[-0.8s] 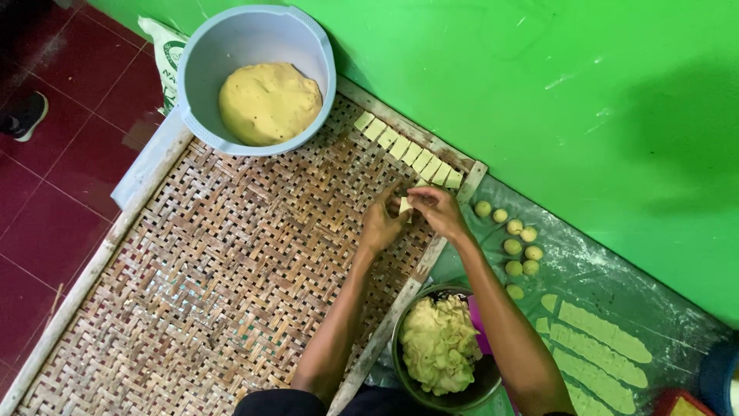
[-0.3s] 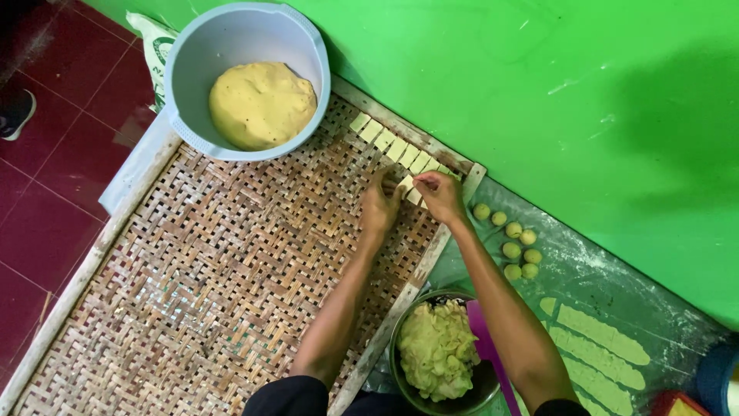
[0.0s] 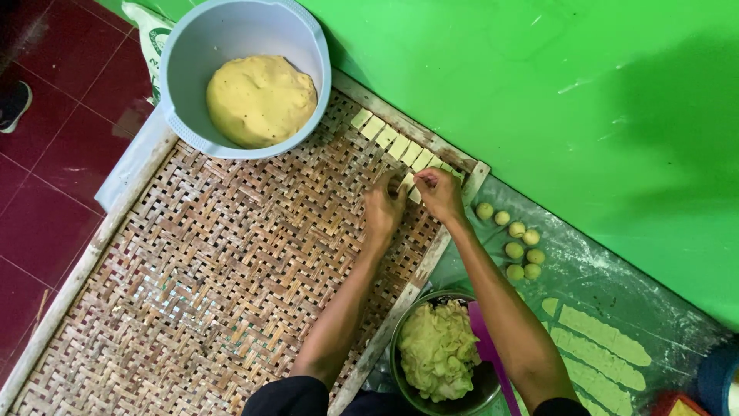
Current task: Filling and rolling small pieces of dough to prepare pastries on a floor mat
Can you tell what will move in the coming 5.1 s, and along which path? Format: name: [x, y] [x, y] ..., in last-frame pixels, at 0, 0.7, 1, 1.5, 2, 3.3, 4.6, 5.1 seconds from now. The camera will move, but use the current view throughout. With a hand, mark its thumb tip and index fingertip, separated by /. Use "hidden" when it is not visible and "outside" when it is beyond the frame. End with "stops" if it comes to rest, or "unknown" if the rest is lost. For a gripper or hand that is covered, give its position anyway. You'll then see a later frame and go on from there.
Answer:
left hand: [406, 187]/[400, 172] [406, 197]/[398, 176] [406, 204]/[403, 183] [408, 204]/[404, 187] [407, 213]/[401, 204] outside outside outside
right hand: [417, 181]/[415, 176] [420, 180]/[421, 176] [433, 185]/[433, 180] [432, 195]/[424, 180] [502, 295]/[503, 279] outside outside outside

